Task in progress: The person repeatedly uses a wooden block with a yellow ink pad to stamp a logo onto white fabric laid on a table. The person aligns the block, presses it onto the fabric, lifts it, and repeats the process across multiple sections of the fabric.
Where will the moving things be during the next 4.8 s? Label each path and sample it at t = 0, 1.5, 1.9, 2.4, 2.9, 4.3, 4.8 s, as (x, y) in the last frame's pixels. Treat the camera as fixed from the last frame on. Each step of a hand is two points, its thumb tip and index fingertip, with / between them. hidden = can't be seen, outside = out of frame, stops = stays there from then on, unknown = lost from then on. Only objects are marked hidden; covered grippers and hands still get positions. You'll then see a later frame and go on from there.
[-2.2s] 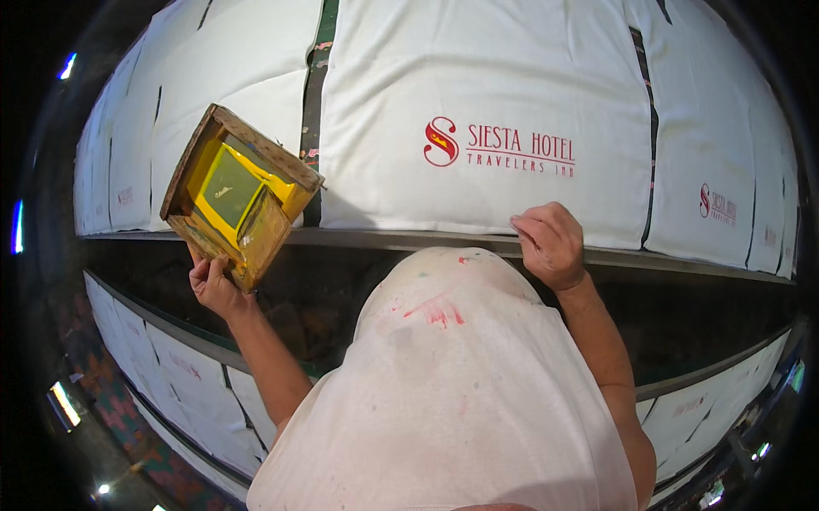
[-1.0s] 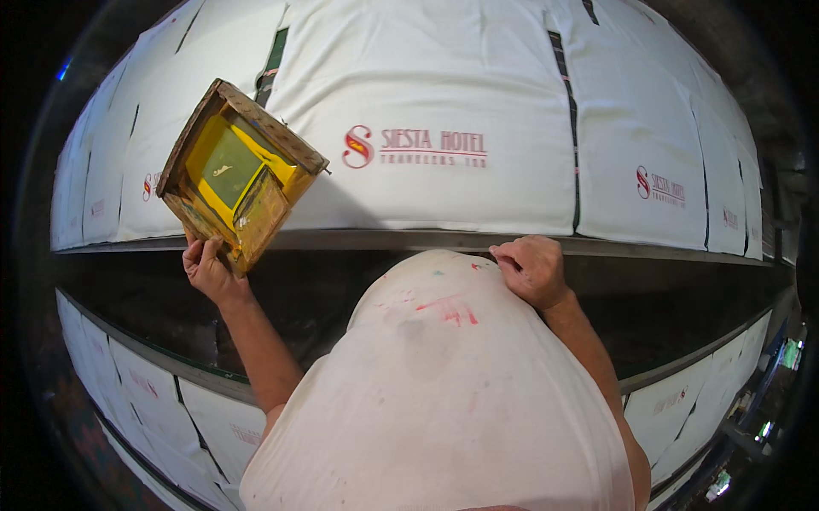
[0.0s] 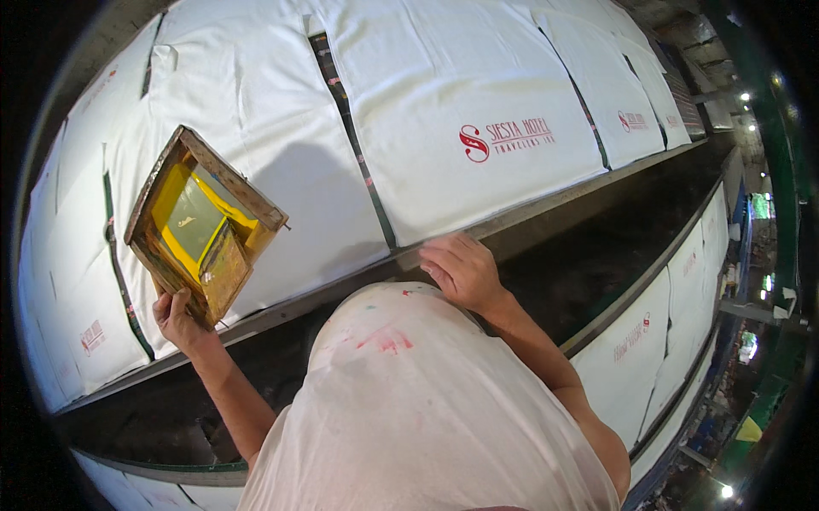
wooden screen-printing frame with yellow ink: (202, 226) (480, 152) (479, 153) (479, 152) (418, 150) (307, 235) (305, 247)
small wooden squeegee: (224, 270) (499, 195) (498, 197) (500, 196) (452, 206) (350, 288) (350, 297)
left hand: (182, 291)/(169, 287) (441, 182)/(440, 178) (439, 183)/(436, 179) (442, 182)/(441, 180) (384, 207)/(371, 197) (301, 313)/(288, 318) (305, 323)/(291, 328)
right hand: (425, 267)/(427, 254) (549, 192)/(535, 175) (550, 196)/(537, 181) (552, 192)/(540, 180) (530, 115)/(530, 111) (424, 81)/(424, 82) (421, 83)/(420, 79)

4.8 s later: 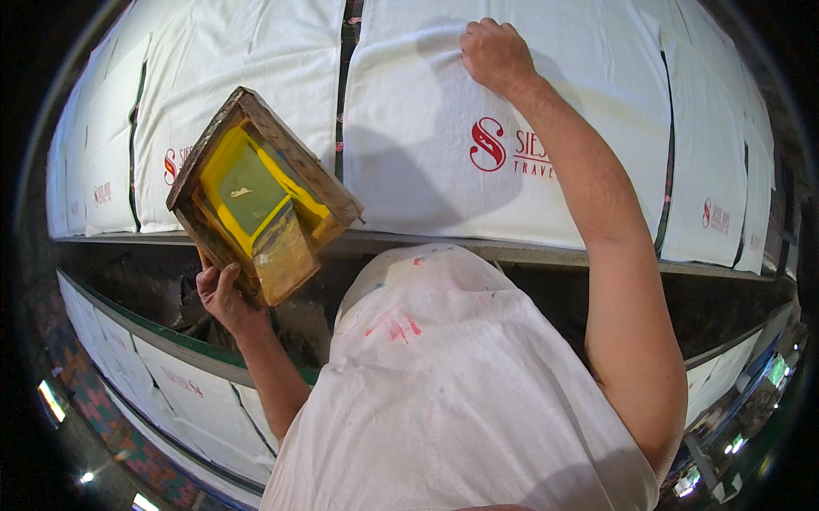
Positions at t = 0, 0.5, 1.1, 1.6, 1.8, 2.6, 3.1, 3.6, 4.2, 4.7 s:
wooden screen-printing frame with yellow ink: (261, 194) (270, 182) (337, 165) (490, 160) stops
small wooden squeegee: (284, 257) (291, 253) (352, 240) (487, 225) (487, 225) (488, 224) (491, 216) (491, 212) (496, 206) (492, 167)
left hand: (234, 265)/(217, 266) (230, 257)/(215, 255) (280, 228)/(262, 221) (428, 178)/(424, 177) (426, 179)/(420, 180) (428, 177)/(425, 171) (427, 175)/(429, 168) (428, 176)/(426, 172) stops
right hand: (470, 50)/(473, 45) (514, 76)/(516, 67) (513, 124)/(510, 112) (552, 240)/(562, 207) (550, 241)/(557, 209) (516, 259)/(518, 237) (511, 249)/(501, 228) (509, 242)/(498, 218) (524, 221)/(503, 198) (525, 188)/(496, 163)

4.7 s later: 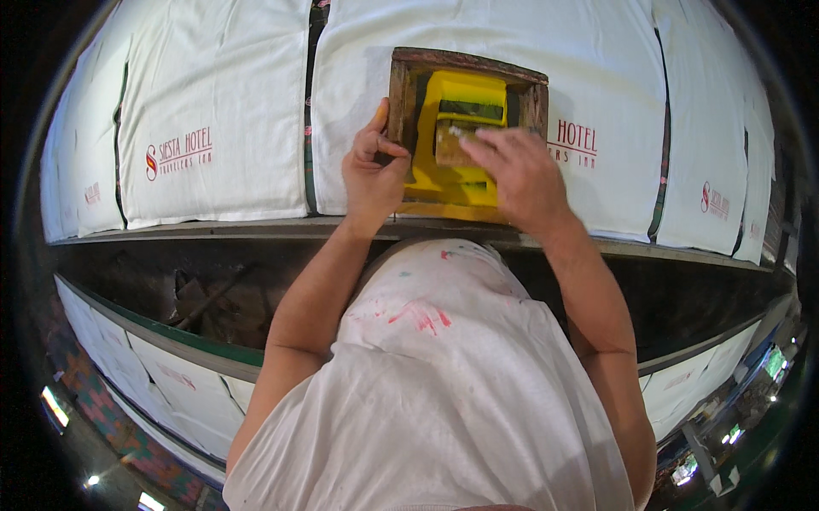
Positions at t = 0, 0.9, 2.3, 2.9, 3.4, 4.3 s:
wooden screen-printing frame with yellow ink: (466, 135) (467, 137) (236, 138) (303, 160) (588, 203) (614, 190)
small wooden squeegee: (467, 143) (471, 119) (250, 187) (323, 218) (576, 261) (594, 241)
left hand: (403, 155)/(400, 157) (401, 154)/(399, 156) (201, 206)/(186, 209) (260, 229)/(242, 231) (524, 233)/(512, 234) (551, 187)/(555, 184)
right hand: (504, 165)/(471, 139) (504, 135)/(470, 113) (496, 273)/(486, 265) (526, 265)/(525, 264) (626, 263)/(633, 219) (631, 271)/(650, 231)

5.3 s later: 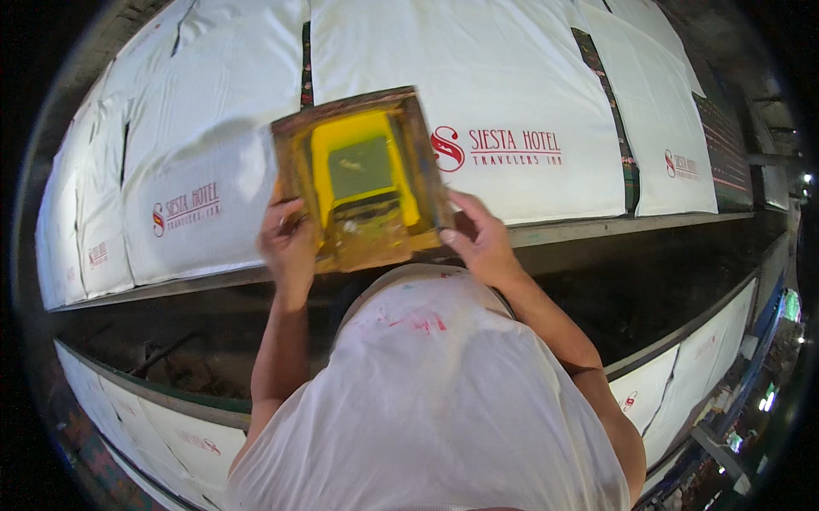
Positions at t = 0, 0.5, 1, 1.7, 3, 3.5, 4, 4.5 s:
wooden screen-printing frame with yellow ink: (362, 178) (449, 163) stops
small wooden squeegee: (370, 235) (460, 212) stops
left hand: (308, 219)/(302, 204) (403, 185)/(405, 177) (399, 186)/(399, 180) (400, 186)/(399, 182) stops
right hand: (444, 235)/(447, 193) (515, 209)/(521, 187) (518, 209)/(518, 184) (517, 207)/(514, 188) (515, 160)/(513, 154) (420, 79)/(418, 72) (415, 79)/(414, 72) (414, 79)/(411, 71)

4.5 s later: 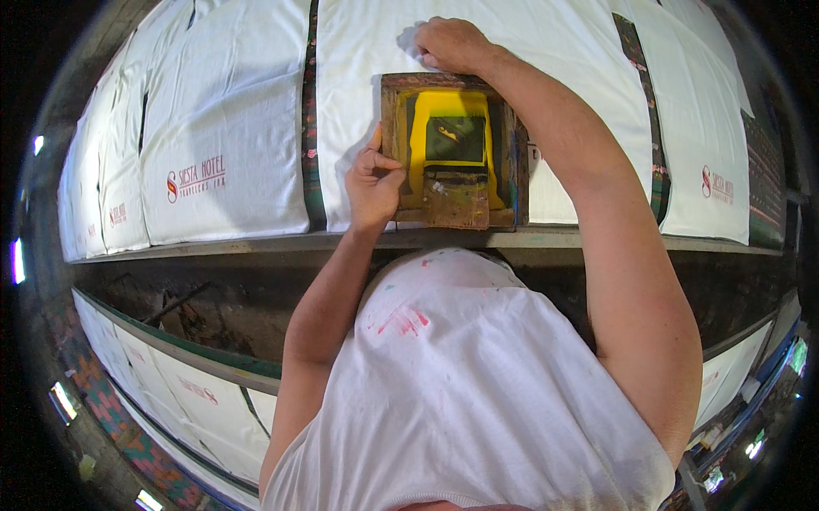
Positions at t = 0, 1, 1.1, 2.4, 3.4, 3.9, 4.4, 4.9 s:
right hand: (429, 55)/(427, 46) (476, 229)/(462, 206) (475, 225)/(460, 201) (505, 62)/(510, 57) (498, 65)/(498, 56) (499, 63)/(499, 56) (497, 62)/(497, 54) (485, 64)/(486, 55)

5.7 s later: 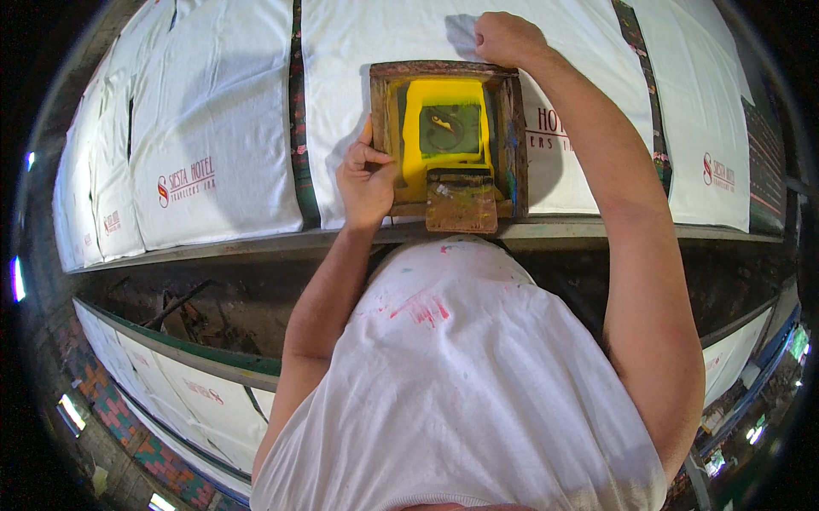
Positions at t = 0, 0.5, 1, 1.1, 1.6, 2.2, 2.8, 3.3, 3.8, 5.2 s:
wooden screen-printing frame with yellow ink: (448, 139) (448, 139) (448, 137) (449, 136) (452, 135) (449, 135) (449, 137) (436, 133) (268, 136) (316, 114)
small wooden squeegee: (461, 204) (458, 203) (458, 176) (455, 151) (452, 176) (452, 174) (450, 186) (446, 196) (302, 173) (345, 157)
left hand: (393, 162)/(388, 162) (396, 163)/(390, 164) (396, 160)/(392, 161) (396, 159)/(392, 160) (397, 159)/(396, 157) (396, 158)/(394, 158) (394, 160)/(392, 161) (374, 163)/(365, 163) (235, 205)/(222, 213) (274, 183)/(257, 188)
right hand: (483, 45)/(485, 41) (480, 237)/(467, 216) (491, 190)/(464, 167) (492, 163)/(462, 141) (485, 186)/(450, 167) (481, 178)/(449, 160) (476, 204)/(445, 183) (492, 241)/(507, 228) (709, 498)/(710, 483) outside

